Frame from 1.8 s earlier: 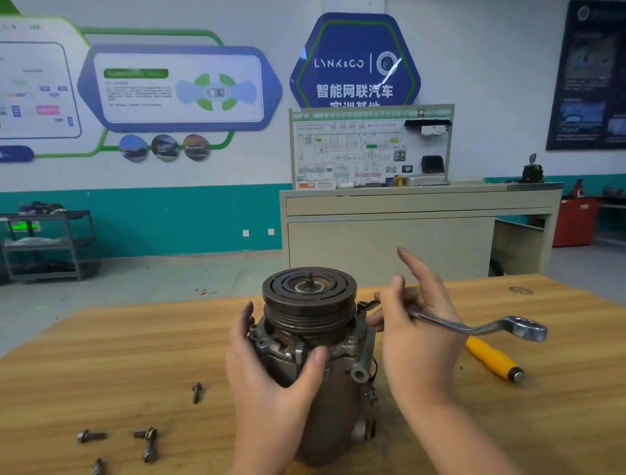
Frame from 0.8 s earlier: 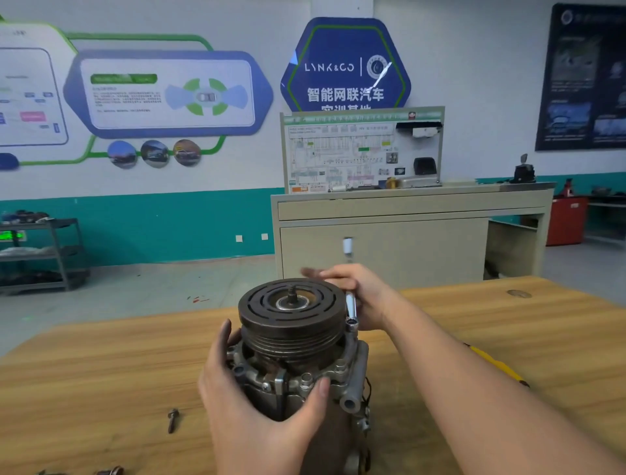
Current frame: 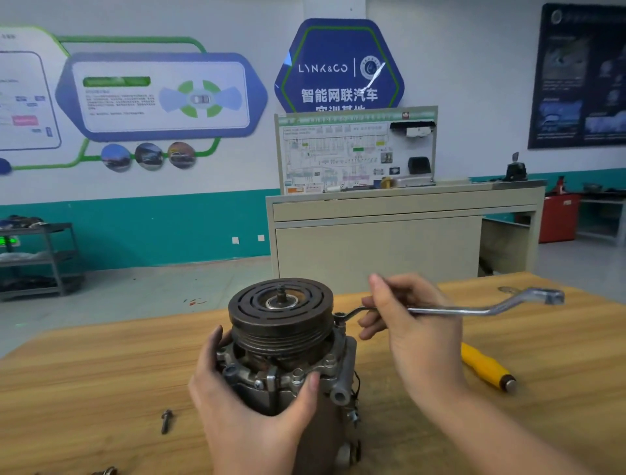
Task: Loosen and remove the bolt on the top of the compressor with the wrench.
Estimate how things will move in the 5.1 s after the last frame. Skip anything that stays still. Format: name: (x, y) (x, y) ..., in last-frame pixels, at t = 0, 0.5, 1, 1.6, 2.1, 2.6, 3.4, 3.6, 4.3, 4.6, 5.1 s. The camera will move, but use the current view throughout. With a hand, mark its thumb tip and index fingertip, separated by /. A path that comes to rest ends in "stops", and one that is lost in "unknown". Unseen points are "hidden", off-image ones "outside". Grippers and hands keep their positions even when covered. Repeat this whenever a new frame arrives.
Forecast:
silver offset ring wrench: (445, 311) (438, 296) (413, 283) (449, 318) (401, 287) (381, 325) (380, 331) stops
left hand: (324, 393)/(224, 318) (320, 390)/(228, 314) (323, 390)/(231, 314) (325, 392)/(225, 314) (323, 391)/(228, 315) (317, 399)/(233, 315) (316, 399)/(235, 316) (316, 398)/(234, 316) (316, 398)/(237, 315) stops
right hand: (373, 281)/(368, 291) (407, 256)/(383, 279) (386, 249)/(387, 275) (395, 261)/(378, 300) (371, 250)/(376, 269) (341, 322)/(338, 321) (345, 322)/(338, 316) (350, 320)/(338, 319) (344, 321)/(342, 319) (350, 320)/(342, 320) (343, 321)/(343, 318)

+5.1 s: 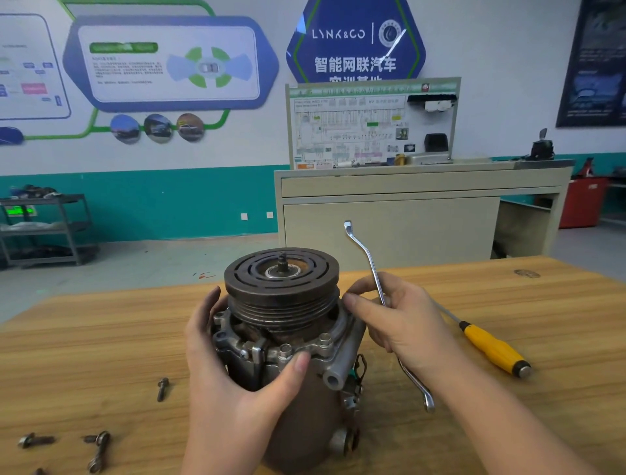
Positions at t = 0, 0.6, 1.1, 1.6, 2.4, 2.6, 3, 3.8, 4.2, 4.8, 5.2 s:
silver offset ring wrench: (386, 311) (389, 313) (388, 316) (389, 317) (391, 317) (391, 318) (390, 324) (397, 322) (393, 324) (395, 326) (393, 318)
left hand: (311, 373)/(231, 282) (313, 374)/(231, 283) (312, 373)/(230, 284) (311, 373)/(231, 284) (314, 373)/(234, 285) (311, 373)/(234, 285) (312, 372)/(235, 284) (320, 383)/(243, 288) (316, 379)/(243, 292) (312, 375)/(235, 289) (311, 372)/(230, 282)

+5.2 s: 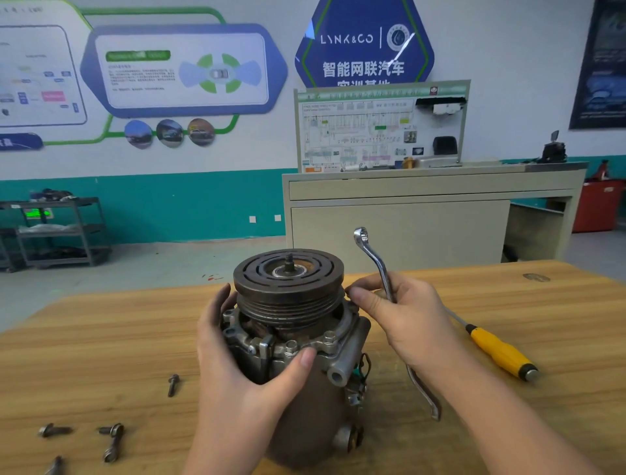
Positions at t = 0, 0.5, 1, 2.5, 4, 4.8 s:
silver offset ring wrench: (397, 318) (402, 317) (403, 323) (412, 326) (469, 315) (423, 455)
metal compressor with pulley: (296, 355) (297, 355) (295, 353) (298, 355) (278, 363) (276, 364)
hex flange bolt: (350, 294) (350, 295) (351, 295) (352, 291) hidden (75, 428)
left hand: (316, 368)/(239, 280) (316, 369)/(237, 281) (316, 369)/(239, 280) (317, 362)/(239, 280) (98, 404)/(103, 412) (321, 378)/(231, 260)
right hand: (348, 292)/(349, 293) (353, 296)/(351, 288) (344, 297)/(348, 285) (357, 290)/(356, 270) (483, 293)/(470, 290) (358, 394)/(337, 388)

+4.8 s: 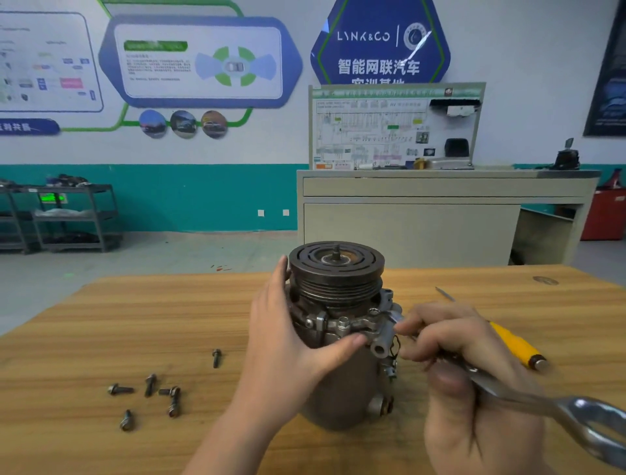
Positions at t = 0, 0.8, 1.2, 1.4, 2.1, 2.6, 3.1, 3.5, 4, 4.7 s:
silver offset ring wrench: (484, 380) (409, 282) (513, 294) (513, 323) (497, 303) (474, 242) (459, 366) (453, 280) (516, 278) (495, 293)
hex flange bolt: (374, 313) (378, 314) (383, 310) (386, 305) (385, 309) (383, 309) (385, 306) (386, 304) (386, 294) (385, 292)
left hand: (375, 346)/(291, 247) (320, 327)/(280, 272) (257, 293)/(263, 270) (292, 308)/(285, 269) (318, 343)/(280, 268) (321, 338)/(283, 269) (330, 341)/(273, 275) (328, 340)/(273, 279) (359, 341)/(288, 279) (353, 346)/(276, 282)
right hand: (444, 336)/(406, 344) (410, 261)/(412, 266) (503, 242)/(493, 277) (478, 273)/(469, 306) (444, 265)/(442, 293) (438, 230)/(460, 246) (389, 287)/(424, 329) (417, 267)/(437, 278) (430, 258)/(465, 285) (400, 265)/(436, 287)

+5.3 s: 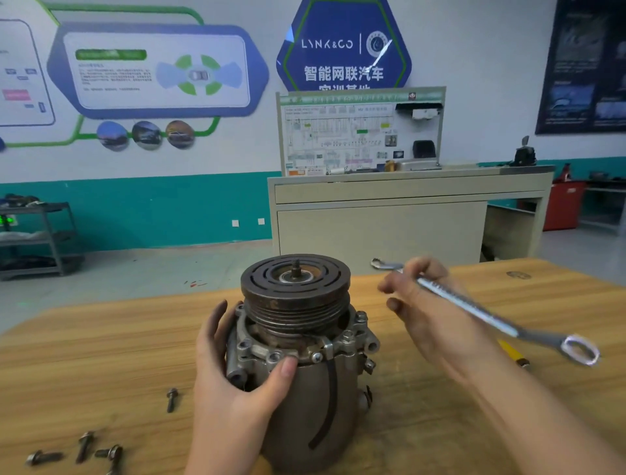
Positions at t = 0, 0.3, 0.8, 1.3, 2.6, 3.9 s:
silver offset ring wrench: (469, 309) (455, 332) (439, 343) (422, 338) (448, 346) (429, 349)
left hand: (297, 373)/(232, 297) (293, 378)/(231, 298) (294, 376)/(235, 298) (293, 376)/(234, 297) (288, 365)/(256, 297) (288, 362)/(256, 303)
right hand: (392, 275)/(408, 277) (365, 320)/(389, 310) (355, 319)/(377, 302) (346, 317)/(373, 298) (357, 308)/(378, 295) (353, 318)/(373, 304)

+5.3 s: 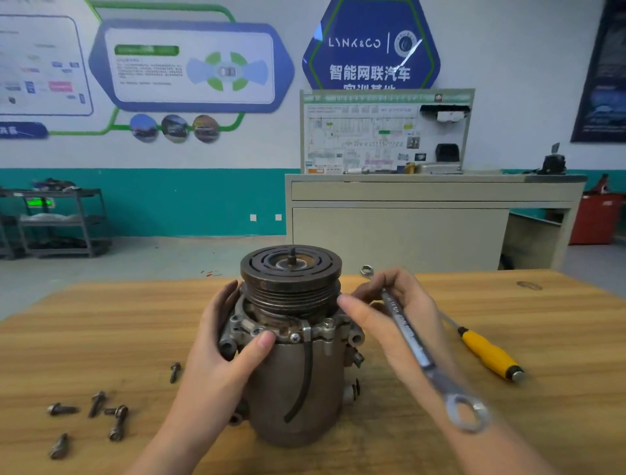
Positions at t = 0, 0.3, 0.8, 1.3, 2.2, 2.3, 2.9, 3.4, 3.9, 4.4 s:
silver offset ring wrench: (413, 338) (409, 338) (437, 337) (415, 330) (430, 329) (404, 342) (441, 359) (458, 348) (456, 361) (501, 276)
metal compressor with pulley: (293, 344) (292, 343) (292, 344) (293, 344) (291, 344) (290, 345) (281, 349) (281, 349) (280, 349) (277, 354)
hex flange bolt: (342, 304) (340, 306) (348, 307) (344, 306) (343, 308) (326, 309) (305, 339) (180, 371) (96, 392) (96, 392)
left hand: (271, 341)/(241, 276) (280, 328)/(239, 273) (270, 335)/(236, 272) (271, 335)/(237, 273) (274, 336)/(232, 270) (272, 339)/(232, 272) (307, 327)/(305, 373) (139, 370)/(129, 370) (302, 351)/(277, 269) (306, 352)/(225, 259)
right hand: (334, 299)/(364, 290) (332, 301)/(363, 291) (350, 297)/(367, 289) (339, 305)/(363, 284) (351, 306)/(373, 282) (326, 314)/(354, 296) (340, 310)/(364, 317) (372, 281)/(332, 311) (406, 294)/(389, 279) (436, 229)/(427, 238)

